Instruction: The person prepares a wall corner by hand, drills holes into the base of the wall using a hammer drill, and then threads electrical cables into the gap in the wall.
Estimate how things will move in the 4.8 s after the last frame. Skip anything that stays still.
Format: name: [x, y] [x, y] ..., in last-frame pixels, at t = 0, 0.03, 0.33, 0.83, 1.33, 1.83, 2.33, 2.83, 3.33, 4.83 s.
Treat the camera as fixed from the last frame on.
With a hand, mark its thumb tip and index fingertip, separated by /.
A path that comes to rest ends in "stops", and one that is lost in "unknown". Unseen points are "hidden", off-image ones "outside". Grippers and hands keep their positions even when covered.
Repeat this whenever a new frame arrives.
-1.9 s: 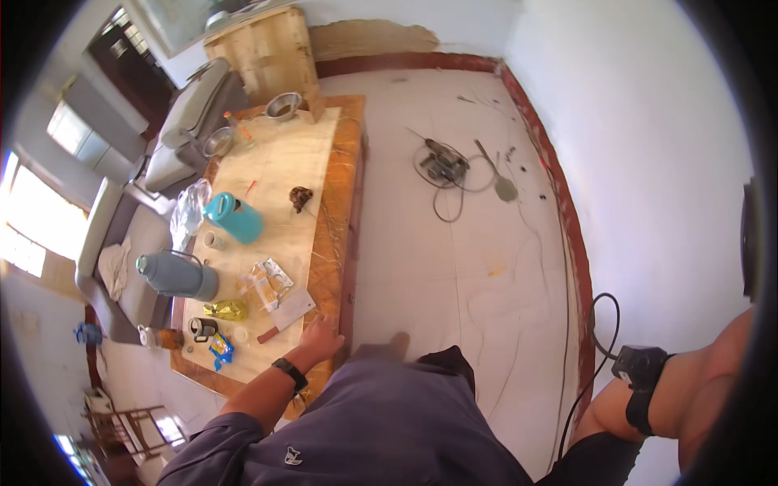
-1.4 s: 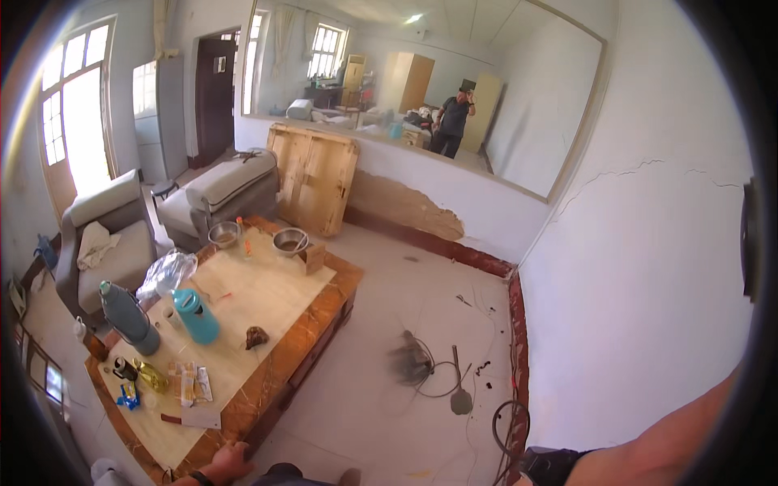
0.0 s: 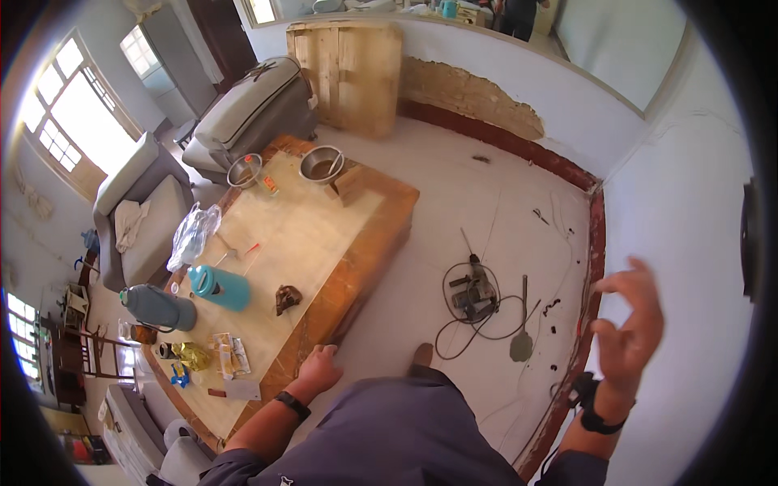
bunch of long metal drill bits: [258, 72] [258, 72] [258, 72] [258, 72] [258, 72] [258, 72] [258, 72] [255, 72] [260, 89] [472, 60]
left hand: [340, 364]/[335, 345] [343, 360]/[337, 341] [374, 318]/[366, 300] [405, 218]/[398, 209] [406, 163]/[396, 158] [399, 128]/[385, 129] [298, 91]/[290, 86] [263, 81]/[262, 75] [253, 91]/[253, 89] [475, 68]/[473, 73]
right hand: [595, 331]/[620, 285] [581, 310]/[603, 274] [526, 273]/[532, 255] [503, 169]/[507, 164] [475, 105]/[476, 104] [453, 64]/[452, 66] [394, 56]/[395, 57] [363, 51]/[362, 52] [355, 51]/[359, 55] [461, 66]/[468, 79]

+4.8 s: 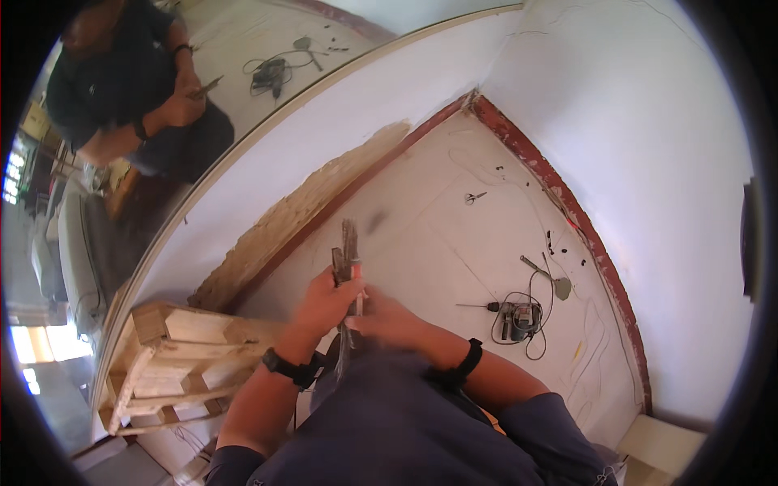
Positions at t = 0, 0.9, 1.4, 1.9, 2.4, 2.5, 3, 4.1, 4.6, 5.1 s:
bunch of long metal drill bits: [344, 282] [466, 219] [513, 188] [518, 133] [496, 122] [500, 122] [521, 140] [495, 132] [482, 151] [473, 167]
screwdriver with red and white handle: [356, 279] [466, 234] [519, 202] [555, 158] [530, 152] [529, 149] [527, 150] [497, 138] [481, 123] [464, 114]
left hand: [359, 280]/[355, 278] [470, 228]/[456, 224] [510, 195]/[503, 195] [517, 147]/[512, 150] [496, 134]/[485, 135] [501, 136]/[489, 137] [517, 148]/[513, 154] [498, 148]/[491, 142] [478, 127]/[476, 131] [460, 116]/[460, 118]
right hand: [349, 316]/[350, 285] [459, 248]/[453, 238] [520, 212]/[511, 210] [542, 156]/[544, 158] [523, 151]/[517, 150] [524, 148]/[515, 146] [526, 150]/[516, 148] [493, 139]/[489, 141] [478, 147]/[476, 148] [469, 169]/[473, 162]

